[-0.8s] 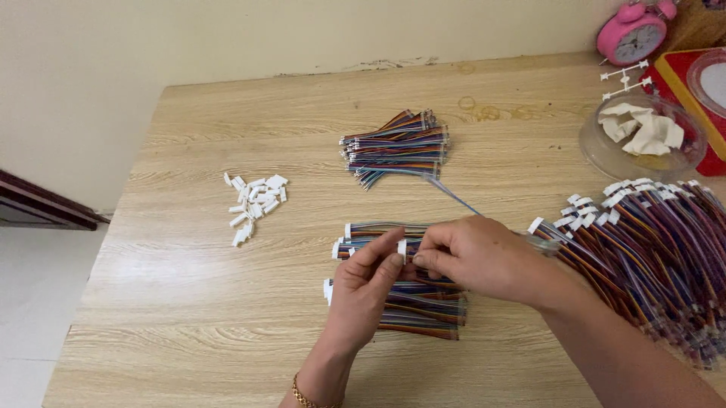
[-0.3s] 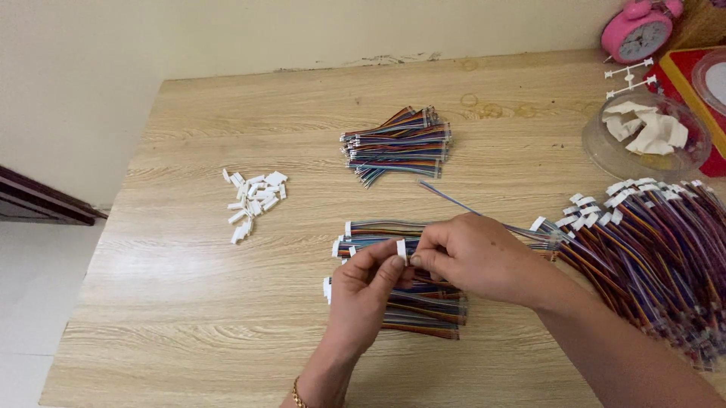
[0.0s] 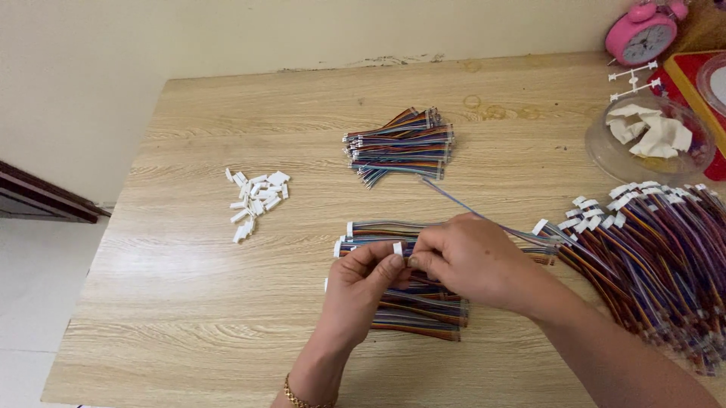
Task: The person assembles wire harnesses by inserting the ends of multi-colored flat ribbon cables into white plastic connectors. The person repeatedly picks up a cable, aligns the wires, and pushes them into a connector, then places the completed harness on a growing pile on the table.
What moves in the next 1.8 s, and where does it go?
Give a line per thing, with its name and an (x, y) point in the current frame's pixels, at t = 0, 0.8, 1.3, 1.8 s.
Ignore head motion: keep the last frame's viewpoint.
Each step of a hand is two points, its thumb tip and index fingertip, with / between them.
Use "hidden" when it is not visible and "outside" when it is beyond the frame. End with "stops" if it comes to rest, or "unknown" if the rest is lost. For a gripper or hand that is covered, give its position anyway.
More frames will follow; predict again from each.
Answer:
multi-colored ribbon cable with white connector: (411, 249) (399, 250) (411, 242) (400, 237)
left hand: (398, 259)/(406, 249) (385, 253)/(394, 250) (349, 245)/(359, 237) (355, 236)/(356, 220)
right hand: (413, 263)/(424, 258) (404, 261)/(402, 250) (453, 235)/(457, 232) (437, 231)/(434, 239)

